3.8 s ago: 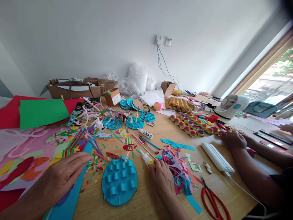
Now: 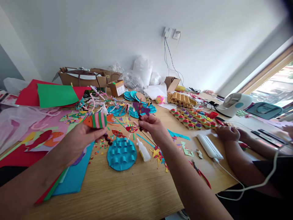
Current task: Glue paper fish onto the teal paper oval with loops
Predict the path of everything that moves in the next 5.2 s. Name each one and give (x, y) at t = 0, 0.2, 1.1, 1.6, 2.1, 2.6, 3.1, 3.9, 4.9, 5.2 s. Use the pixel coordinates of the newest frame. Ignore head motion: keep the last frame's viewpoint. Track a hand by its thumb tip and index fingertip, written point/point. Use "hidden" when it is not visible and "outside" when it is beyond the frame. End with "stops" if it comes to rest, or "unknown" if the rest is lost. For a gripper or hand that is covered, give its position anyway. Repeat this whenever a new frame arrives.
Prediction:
orange striped paper fish on a pipe cleaner: (96, 121) (92, 149) (94, 159) stops
purple dotted paper fish on a pipe cleaner: (141, 110) (156, 129) (144, 140) (134, 144) (124, 152) (122, 152) (122, 151) (128, 146) hidden hidden
left hand: (108, 130)/(107, 129) (100, 161)/(97, 160) (102, 169)/(101, 171) (123, 153)/(121, 162) (123, 152)/(119, 161) (120, 156)/(116, 161) (120, 155)/(118, 158) (118, 151)/(116, 160) (105, 164)/(111, 162) (106, 163)/(113, 161)
right hand: (138, 122)/(140, 121) (149, 136)/(151, 136) (129, 145)/(130, 144) (121, 150)/(123, 148) (119, 150)/(120, 153) (118, 151)/(118, 153) (120, 152)/(120, 155) (121, 150)/(122, 147) (113, 152)/(113, 154) (112, 154)/(113, 155)

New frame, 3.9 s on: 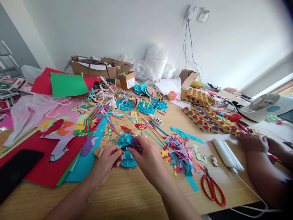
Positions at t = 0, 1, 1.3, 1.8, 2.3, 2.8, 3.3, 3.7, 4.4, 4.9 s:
purple dotted paper fish on a pipe cleaner: (136, 144) hidden hidden hidden hidden hidden hidden hidden (127, 151) (127, 151)
left hand: (126, 149)/(123, 157) (112, 158)/(118, 157) (113, 158)/(119, 155) (113, 158)/(120, 155) (114, 158)/(121, 155) (115, 157)/(121, 155) (112, 158)/(121, 154) (106, 157)/(118, 155) (97, 152)/(104, 149) (100, 161)/(107, 158)
right hand: (129, 149)/(130, 146) (120, 148)/(120, 150) (120, 150)/(120, 152) (119, 149)/(119, 151) (120, 148)/(119, 149) (118, 148)/(119, 150) (119, 149)/(119, 149) (119, 148)/(119, 145) (123, 175)/(122, 176) (137, 166)/(138, 166)

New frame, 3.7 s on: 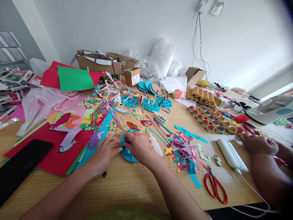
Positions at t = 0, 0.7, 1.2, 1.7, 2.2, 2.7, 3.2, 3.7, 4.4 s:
orange striped paper fish on a pipe cleaner: (107, 147) (107, 147) (107, 147) (107, 147) (107, 146) (104, 141) (185, 134) (188, 142) (174, 157)
left hand: (111, 151)/(123, 150) (104, 145)/(109, 143) (107, 155)/(113, 152) (104, 147)/(108, 142) (99, 148)/(111, 145) (105, 144)/(115, 138) (137, 140)/(141, 140) (155, 153)/(150, 163) (153, 151)/(149, 160)
right hand: (125, 143)/(124, 140) (130, 168)/(129, 170) (142, 161)/(143, 161) (132, 152)/(130, 151) (133, 173)/(129, 177) (132, 160)/(130, 170) (158, 143)/(155, 148) (159, 145)/(157, 150) (154, 151)/(151, 150)

